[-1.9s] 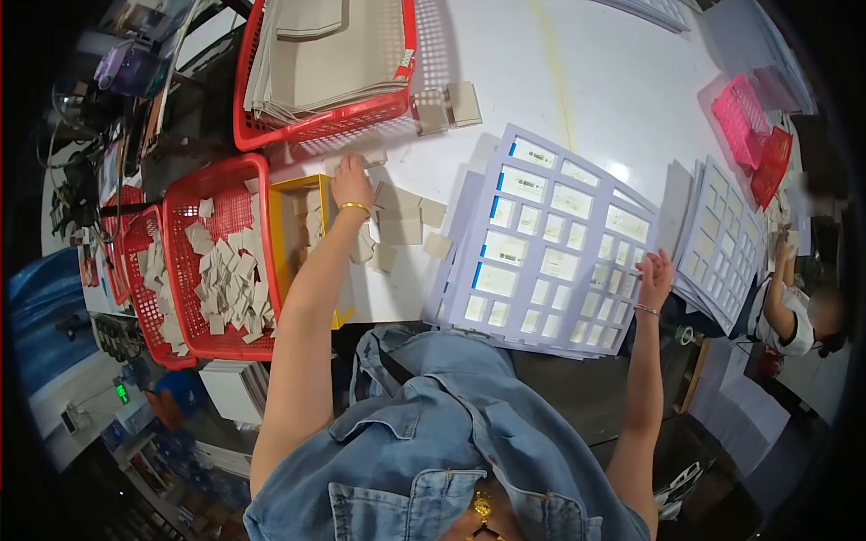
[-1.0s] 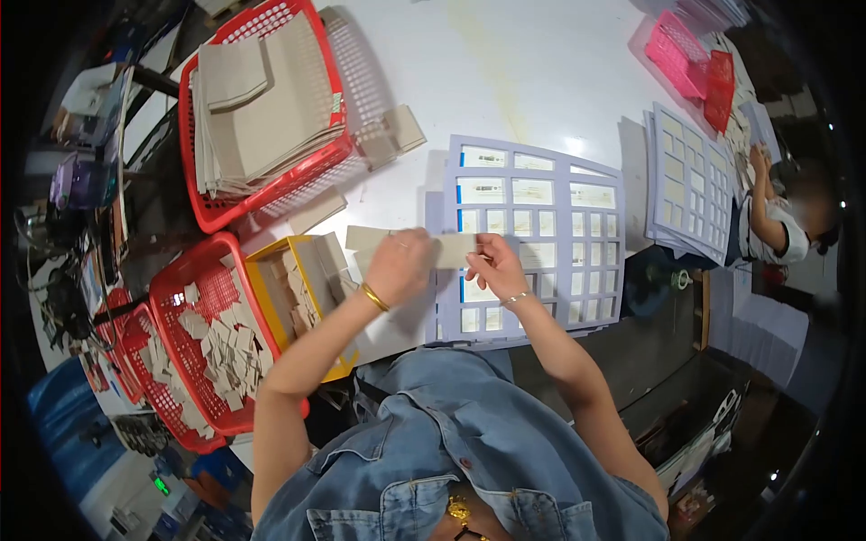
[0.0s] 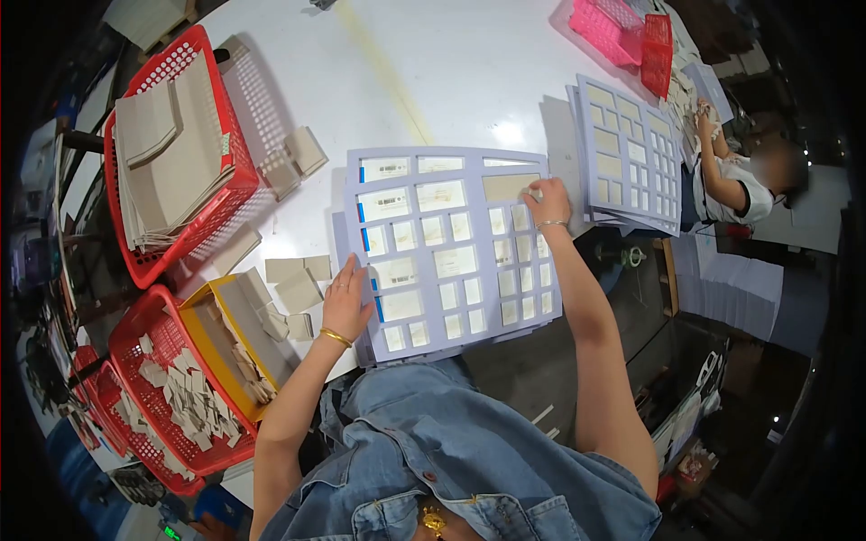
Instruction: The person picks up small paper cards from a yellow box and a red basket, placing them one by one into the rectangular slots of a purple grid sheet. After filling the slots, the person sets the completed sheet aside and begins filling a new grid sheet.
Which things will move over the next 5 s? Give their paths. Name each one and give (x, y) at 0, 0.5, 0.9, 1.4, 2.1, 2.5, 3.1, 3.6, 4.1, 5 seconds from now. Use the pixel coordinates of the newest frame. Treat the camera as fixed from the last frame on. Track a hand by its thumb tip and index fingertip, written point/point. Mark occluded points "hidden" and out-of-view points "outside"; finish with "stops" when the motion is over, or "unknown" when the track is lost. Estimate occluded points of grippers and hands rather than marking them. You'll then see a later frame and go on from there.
large beige card: (279, 172) (279, 172) (276, 171) (274, 171) (379, 208) stops
large beige card: (306, 151) (306, 151) (302, 153) (303, 143) (448, 196) (442, 196) stops
small beige card: hidden hidden hidden hidden hidden hidden hidden hidden (273, 304) (298, 327)
small beige card: (338, 296) (338, 296) (338, 296) (338, 296) (338, 296) (338, 296) (338, 296) (338, 296) (326, 288) (420, 261)
left hand: (369, 306)/(362, 272) (305, 225)/(301, 211) (285, 192)/(280, 178) (273, 186)/(272, 181) (355, 217)/(352, 211) (363, 210)/(361, 202) (361, 227)/(373, 217) (289, 314)/(280, 303) (282, 301)/(276, 291) (299, 330)/(293, 326)
right hand: (528, 195)/(534, 188) (415, 147)/(415, 143) (314, 163)/(305, 152) (311, 132)/(309, 129) (473, 191)/(474, 188) (464, 192)/(464, 188) (461, 214)/(448, 204) (352, 276)/(354, 273) (336, 290)/(334, 287) (432, 257)/(432, 248)

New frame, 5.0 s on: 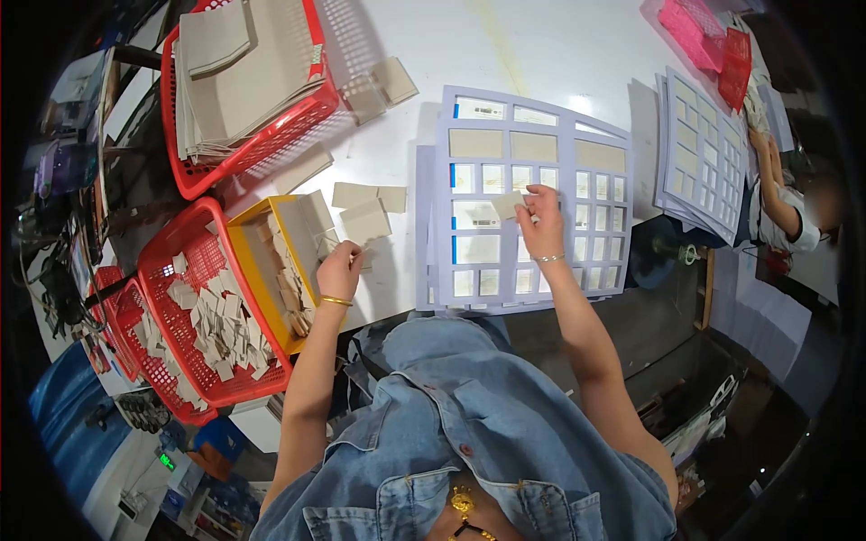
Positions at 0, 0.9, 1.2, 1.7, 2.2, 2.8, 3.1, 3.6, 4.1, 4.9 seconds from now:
small beige card: (360, 257) (464, 180) stops
small beige card: (509, 206) (493, 180) stops
small beige card: hidden hidden hidden hidden (336, 259) (373, 215) (511, 181) (522, 180) stops
small beige card: hidden hidden hidden hidden (360, 257) (420, 239) (555, 184) (552, 181) stops
left hand: (361, 260)/(356, 254) (458, 167)/(461, 162) (452, 189)/(464, 180) (351, 266)/(351, 247) (341, 269)/(340, 265) (374, 213)/(371, 210) (499, 173)/(499, 167) (518, 168)/(520, 166) (490, 198)/(503, 190) (361, 239)/(353, 223)
right hand: (523, 204)/(524, 195) (500, 172)/(496, 166) (494, 178)/(496, 180) (396, 247)/(396, 240) (367, 253)/(355, 242) (426, 237)/(426, 227) (567, 181)/(567, 175) (561, 173)/(558, 169) (551, 174)/(550, 177) (376, 208)/(375, 202)

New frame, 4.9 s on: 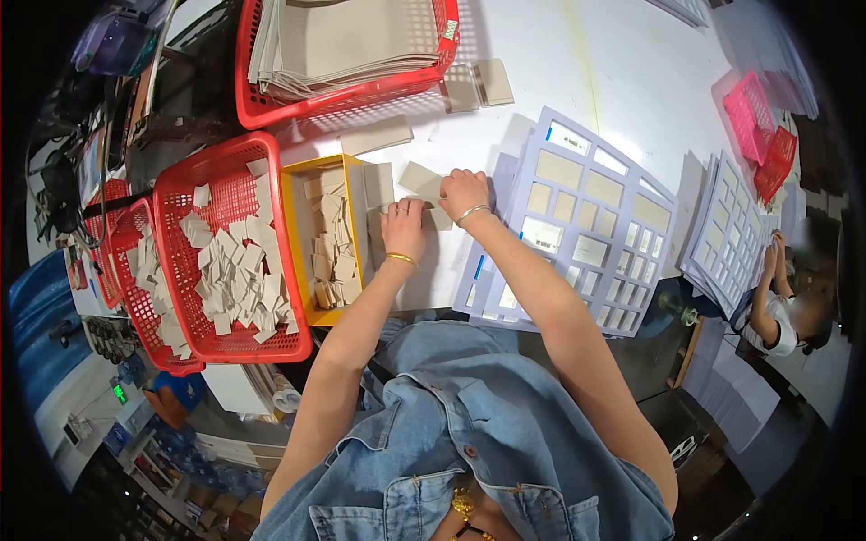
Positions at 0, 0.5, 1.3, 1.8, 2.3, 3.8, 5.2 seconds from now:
medium beige card: (414, 210) (436, 195) (542, 236) stops
medium beige card: (430, 184) (469, 169) (584, 277) (538, 269) (531, 269) hidden (545, 274)
small beige card: hidden hidden hidden hidden hidden (301, 235) (525, 304)
small beige card: hidden hidden hidden hidden hidden (290, 212) (552, 314)
left hand: (422, 226)/(420, 208) (427, 200)/(418, 195) (535, 231)/(547, 221) (521, 244)/(534, 238) (496, 283)/(513, 277) (334, 234)/(322, 225) (508, 291)/(515, 283)
right hand: (446, 200)/(446, 193) (489, 178)/(494, 175) (597, 279)/(597, 273) (552, 265)/(554, 260) (544, 273)/(545, 267) (312, 193)/(314, 192) (542, 299)/(541, 294)

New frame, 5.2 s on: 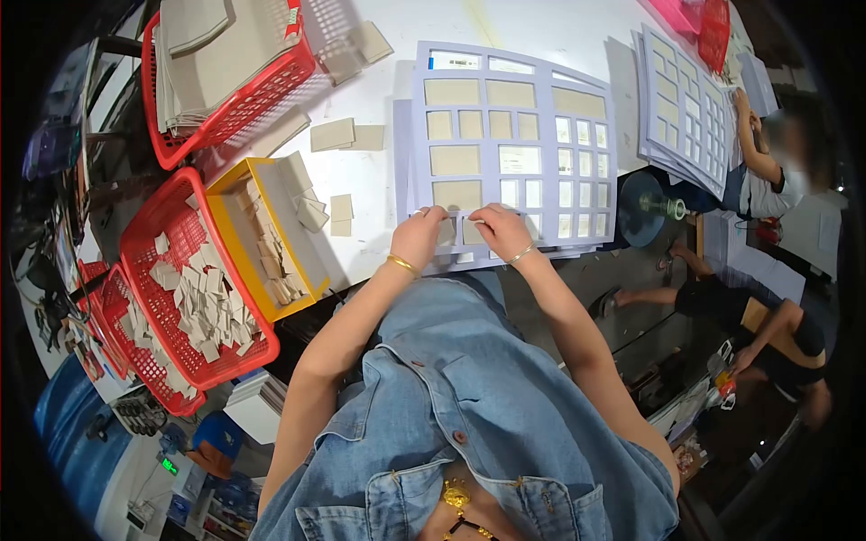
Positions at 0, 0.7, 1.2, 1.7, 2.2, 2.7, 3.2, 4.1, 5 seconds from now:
purple grid sheet: (520, 158) (520, 158) (520, 158) (519, 160) (525, 158) (614, 145) (691, 108) stops
long beige card: (281, 133) (281, 133) (281, 133) (281, 133) (281, 133) (281, 133) (281, 133) (285, 126) (576, 93)
left hand: (438, 227)/(441, 216) (444, 221)/(449, 214) (436, 234)/(444, 225) (423, 249)/(421, 235) (397, 224)/(412, 205) (404, 219)/(417, 204) (411, 209)/(407, 185) (286, 141)/(275, 114) (426, 182)/(414, 139)
right hand: (478, 224)/(475, 219) (479, 224)/(478, 221) (482, 233)/(476, 224) (484, 276)/(483, 254) (537, 243)/(532, 239) (678, 241)/(686, 224) (706, 169)/(697, 173) (533, 178)/(531, 167) (602, 95)/(601, 96)

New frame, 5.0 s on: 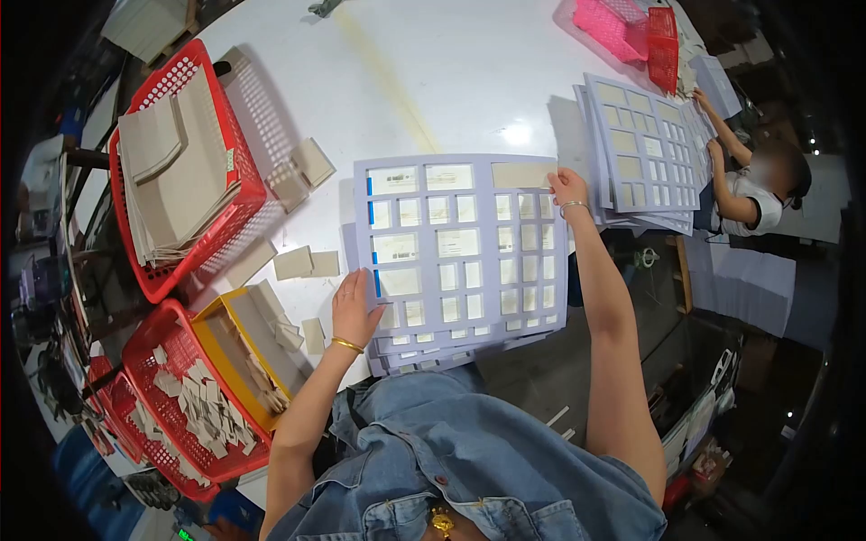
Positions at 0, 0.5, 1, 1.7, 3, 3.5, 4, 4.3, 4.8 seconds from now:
large beige card: (288, 185) (288, 185) (288, 182) (285, 178) (396, 182) stops
large beige card: (313, 162) (313, 162) (308, 163) (309, 156) (449, 178) stops
left hand: (380, 308)/(362, 271) (373, 300)/(364, 270) (295, 200)/(286, 187) (293, 198)/(292, 190) (375, 177)/(372, 163) (369, 202)/(382, 193) (306, 331)/(303, 321) (302, 346)/(290, 333) (308, 345)/(306, 330)
right hand: (547, 175)/(548, 174) (537, 184)/(535, 177) (321, 169)/(316, 166) (318, 171)/(318, 170) (470, 173)/(471, 172) (470, 187)/(464, 183) (448, 187)/(439, 175) (319, 308)/(314, 297) (318, 315)/(320, 308)

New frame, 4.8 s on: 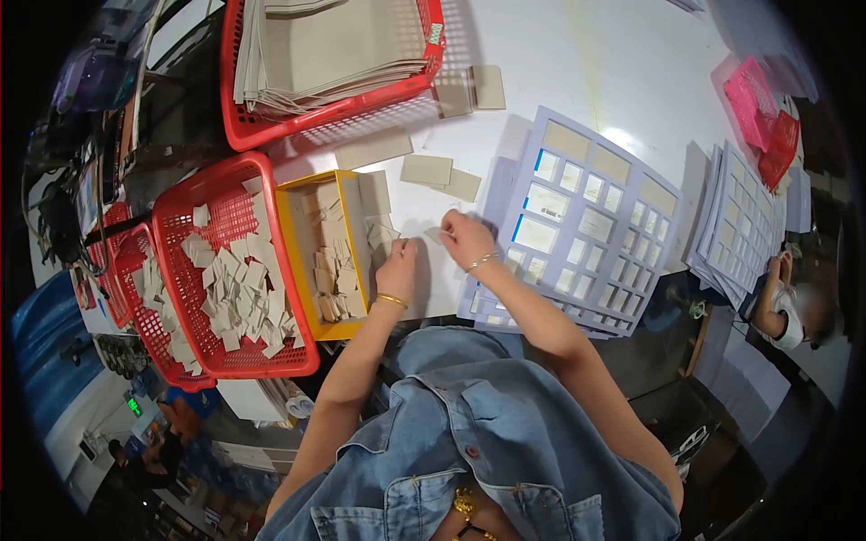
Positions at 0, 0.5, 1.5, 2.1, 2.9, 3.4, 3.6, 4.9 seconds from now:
small beige card: (401, 243) (481, 199) (549, 167) stops
small beige card: (436, 235) (583, 184) (572, 177) (571, 176) (571, 176) (571, 176) (571, 176) hidden
small beige card: hidden hidden hidden hidden (389, 242) (431, 241) (508, 202) (598, 191)
small beige card: hidden hidden hidden hidden (398, 228) (464, 202) (553, 196) (617, 201)
left hand: (408, 261)/(412, 244) (471, 200)/(471, 188) (536, 174)/(548, 166) (411, 263)/(395, 245) (398, 247)/(391, 239) (426, 242)/(414, 233) (498, 200)/(494, 190) (581, 192)/(593, 186)
right hand: (442, 234)/(447, 227) (592, 184)/(592, 178) (576, 181)/(575, 179) (441, 229)/(434, 219) (403, 216)/(397, 216) (471, 203)/(477, 195) (565, 198)/(567, 191) (617, 207)/(617, 201)

